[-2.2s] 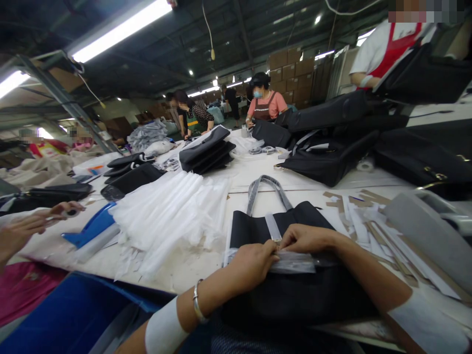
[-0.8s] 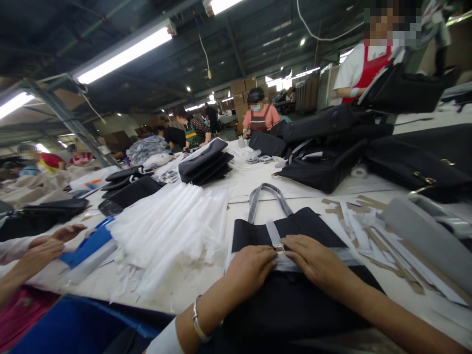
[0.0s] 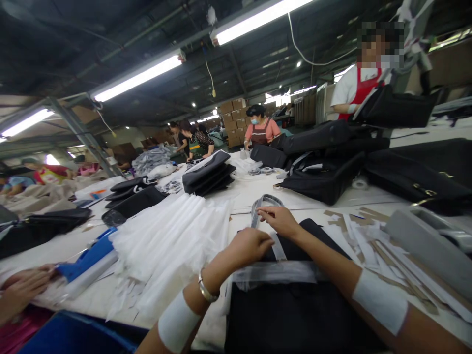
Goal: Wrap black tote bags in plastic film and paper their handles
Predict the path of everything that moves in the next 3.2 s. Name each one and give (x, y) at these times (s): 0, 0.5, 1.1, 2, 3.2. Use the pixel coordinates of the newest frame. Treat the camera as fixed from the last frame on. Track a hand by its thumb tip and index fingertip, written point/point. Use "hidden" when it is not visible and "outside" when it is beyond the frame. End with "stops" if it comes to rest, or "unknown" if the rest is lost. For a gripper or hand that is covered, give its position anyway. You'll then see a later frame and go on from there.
black tote bag: (291, 293) (293, 268) (299, 261) (295, 244) (291, 264)
left hand: (273, 243)/(273, 247) (263, 207)/(258, 202) (263, 200)/(257, 204) (267, 194)/(265, 200) (285, 211)/(286, 197)
right hand: (262, 213)/(256, 212) (265, 225)/(258, 224) (262, 228)/(255, 231) (262, 231)/(254, 235) (293, 194)/(281, 192)

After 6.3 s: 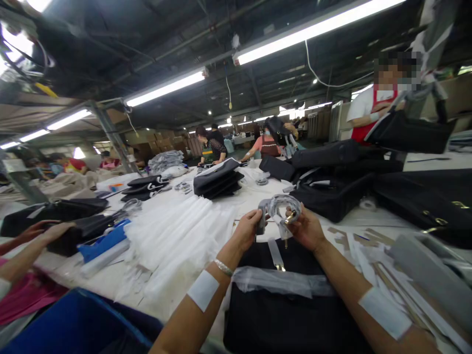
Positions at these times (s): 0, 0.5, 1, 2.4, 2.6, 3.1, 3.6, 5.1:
black tote bag: (288, 300) (285, 283) (284, 286) (285, 291) (285, 291) (283, 291) (281, 288) (283, 292)
coiled plastic-wrapped strap: (284, 209) (280, 210) (275, 213) (276, 217) (277, 217) (273, 213) (274, 214) (286, 209)
left hand: (263, 210)/(266, 214) (265, 210)/(267, 210) (271, 203)/(270, 206) (274, 206)/(273, 210) (274, 207)/(273, 210) (269, 202)/(269, 206) (276, 199)/(273, 205) (278, 217)/(276, 210)
right hand: (298, 202)/(292, 207) (288, 209)/(285, 211) (276, 225)/(278, 223) (279, 216)/(283, 217) (277, 218)/(282, 223) (274, 225)/(276, 223) (273, 224)/(273, 217) (283, 214)/(279, 212)

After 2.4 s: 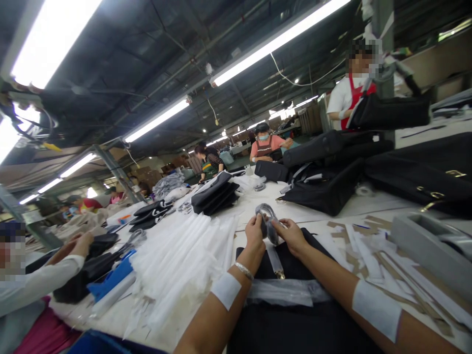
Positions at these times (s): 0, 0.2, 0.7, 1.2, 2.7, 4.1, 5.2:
coiled plastic-wrapped strap: (268, 222) (269, 223) (264, 219) (263, 220) (276, 212) (273, 227) (277, 227)
left hand: (263, 212)/(265, 216) (263, 212)/(264, 216) (257, 209)/(259, 213) (261, 205)/(262, 211) (269, 222)/(268, 215) (275, 238)/(271, 229) (277, 240)/(274, 230)
right hand: (271, 221)/(276, 221) (270, 223)/(276, 227) (267, 231)/(269, 228) (265, 230)/(265, 223) (271, 219)/(270, 216) (355, 232)/(353, 232) (355, 263)/(365, 264)

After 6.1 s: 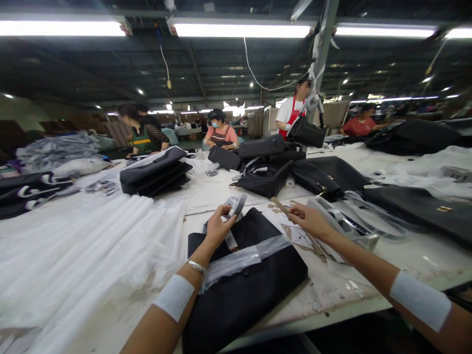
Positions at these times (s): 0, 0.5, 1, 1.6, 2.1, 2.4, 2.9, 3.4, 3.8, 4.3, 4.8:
black tote bag: (243, 273) (244, 269) (239, 268) (234, 260) (237, 258) (238, 268) (238, 270) (238, 270) (237, 271) (237, 271) (238, 276)
coiled plastic-wrapped strap: (235, 206) (225, 199) (225, 199) (229, 203) (229, 203) (228, 201) (228, 199) (232, 199) stops
white and brown paper strip: (284, 209) (240, 207) (226, 209) (219, 203) (218, 204) (221, 208) (223, 207) stops
left hand: (235, 216)/(230, 209) (218, 204)/(216, 199) (218, 205)/(217, 200) (226, 208)/(223, 205) (227, 210)/(220, 201) (223, 207)/(220, 205) (226, 207)/(223, 206) (225, 206)/(228, 210) (225, 212)/(224, 203) (225, 210)/(223, 200) (228, 210)/(224, 204)
right hand: (289, 215)/(289, 216) (246, 210)/(245, 211) (223, 208)/(223, 210) (225, 210)/(223, 210) (226, 210)/(225, 208) (229, 205)/(225, 208) (226, 207)/(225, 206) (228, 206)/(229, 209) (227, 208)/(229, 212) (228, 205)/(226, 204) (228, 207)/(224, 208)

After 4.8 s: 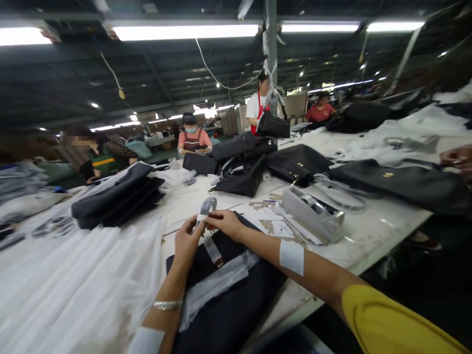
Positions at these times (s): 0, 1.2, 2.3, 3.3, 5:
black tote bag: (225, 290) (227, 289) (227, 291) (235, 284) (221, 261)
white and brown paper strip: (202, 217) (207, 220) (207, 220) (206, 220) (212, 222)
left hand: (204, 222)/(201, 216) (209, 225)/(207, 220) (210, 225)/(206, 218) (209, 227)/(206, 220) (215, 230)/(209, 220)
right hand: (202, 219)/(201, 220) (347, 207)/(342, 209) (347, 226)/(347, 231) (206, 225)/(213, 230) (215, 228)/(214, 227)

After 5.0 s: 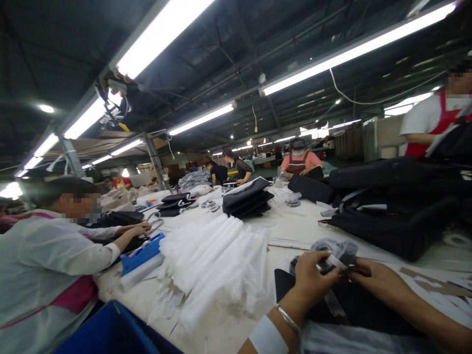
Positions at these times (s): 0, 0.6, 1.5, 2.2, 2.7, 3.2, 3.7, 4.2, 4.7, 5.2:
black tote bag: (347, 320) (350, 340) (353, 353) (348, 321) (349, 316) (355, 324) (358, 332) (358, 338) stops
coiled plastic-wrapped strap: (333, 254) (334, 253) (319, 234) (320, 235) (323, 236) (324, 237) (330, 237) (336, 236) stops
small brown paper tag: hidden hidden hidden hidden hidden hidden (283, 214) (301, 221) (307, 228) (297, 239)
left hand: (340, 273)/(331, 257) (337, 269)/(333, 257) (301, 242)/(301, 234) (275, 254)/(272, 249) (273, 254)/(269, 249) (269, 240)/(270, 237) (278, 204)/(282, 201) (297, 209)/(300, 206) (305, 215)/(308, 213) (298, 226)/(295, 222)

